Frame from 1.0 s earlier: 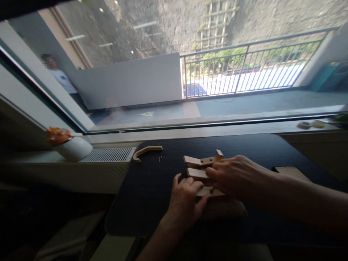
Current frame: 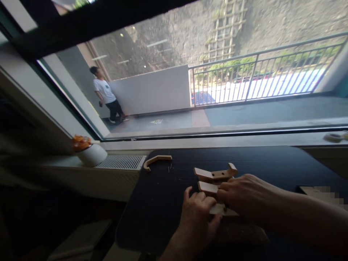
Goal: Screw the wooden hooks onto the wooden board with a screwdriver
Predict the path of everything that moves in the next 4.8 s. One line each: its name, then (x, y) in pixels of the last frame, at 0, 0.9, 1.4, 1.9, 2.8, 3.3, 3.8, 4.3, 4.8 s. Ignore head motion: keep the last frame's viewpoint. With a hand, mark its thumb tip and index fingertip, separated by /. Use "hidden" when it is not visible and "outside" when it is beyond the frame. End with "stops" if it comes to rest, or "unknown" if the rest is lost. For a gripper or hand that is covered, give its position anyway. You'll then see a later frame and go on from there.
left hand: (220, 217)/(219, 205) (224, 220)/(215, 206) (217, 206)/(214, 203) (224, 220)/(214, 204) (222, 218)/(215, 206) (223, 219)/(216, 207) (223, 217)/(218, 207) stops

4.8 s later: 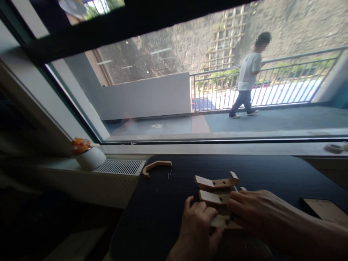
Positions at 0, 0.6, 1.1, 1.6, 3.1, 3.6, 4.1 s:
black-handled screwdriver: (229, 217) (229, 218) (229, 217) (229, 218) (236, 219) (275, 226) (260, 219)
left hand: (222, 229)/(219, 218) (221, 228)/(220, 218) (220, 228)/(220, 218) (220, 227)/(220, 218) (217, 230)/(219, 212) (222, 245)/(204, 205) (227, 258)/(209, 205)
right hand: (237, 211)/(233, 214) (240, 209)/(231, 211) (230, 201)/(235, 208) (236, 212)/(237, 219) (238, 206)/(251, 218) (271, 233)/(258, 211) (259, 227)/(248, 210)

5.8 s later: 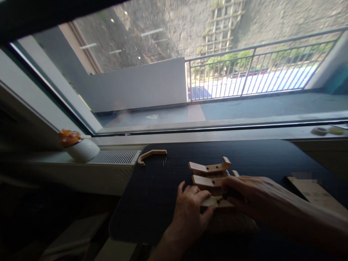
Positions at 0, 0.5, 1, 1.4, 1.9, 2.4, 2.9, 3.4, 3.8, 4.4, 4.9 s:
black-handled screwdriver: (227, 194) (220, 195) (220, 191) (223, 184) (221, 196) (221, 195) (222, 196) (224, 195) (220, 193) (222, 190) (219, 195)
left hand: (213, 207)/(212, 196) (212, 207)/(213, 197) (211, 206)/(212, 197) (212, 208)/(212, 198) (215, 209)/(211, 196) (225, 231)/(211, 194) stops
right hand: (229, 195)/(231, 199) (222, 187)/(227, 194) (223, 187)/(217, 187) (218, 180)/(224, 181) (225, 190)/(224, 196) (222, 186)/(225, 194) (221, 186)/(227, 193) (228, 193)/(219, 190) (218, 184)/(224, 187) (223, 182)/(227, 183) (222, 192)/(222, 194)

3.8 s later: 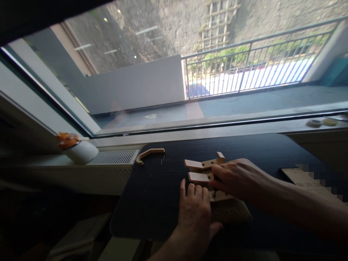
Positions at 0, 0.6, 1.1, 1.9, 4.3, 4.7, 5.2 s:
black-handled screwdriver: (215, 187) (217, 184) (214, 189) (214, 189) (230, 187) (229, 186) (230, 183)
right hand: (213, 178)/(218, 181) (218, 177)/(221, 177) (216, 186)/(216, 188) (221, 184)/(215, 189) (235, 182)/(236, 190) (225, 173)/(235, 178) (232, 176)/(237, 180)

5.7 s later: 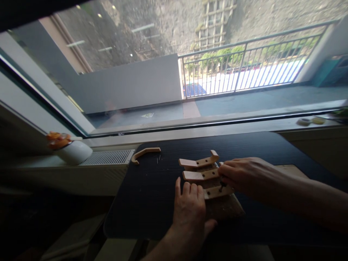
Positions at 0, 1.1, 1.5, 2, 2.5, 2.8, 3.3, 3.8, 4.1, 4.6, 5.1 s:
black-handled screwdriver: hidden (225, 178) (225, 178) (211, 185) (209, 189) (208, 189) hidden hidden hidden (208, 188) (209, 181)

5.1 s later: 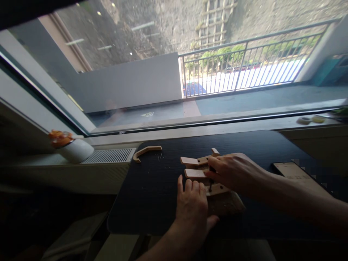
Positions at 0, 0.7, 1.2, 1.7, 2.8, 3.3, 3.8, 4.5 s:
black-handled screwdriver: (211, 178) (213, 183) (211, 188) (210, 189) (206, 166) (204, 163) (216, 162) (230, 162)
left hand: (219, 218)/(203, 185) (218, 217)/(204, 187) (219, 217)/(203, 186) (204, 197)/(201, 190) (203, 171)/(199, 164) (199, 175)/(197, 166) (200, 173)/(198, 167) (209, 189)/(197, 161)
right hand: (208, 170)/(213, 172) (213, 172)/(212, 176) (211, 176)/(212, 179) (217, 182)/(214, 186) (204, 159)/(201, 158) (203, 154)/(205, 154) unknown

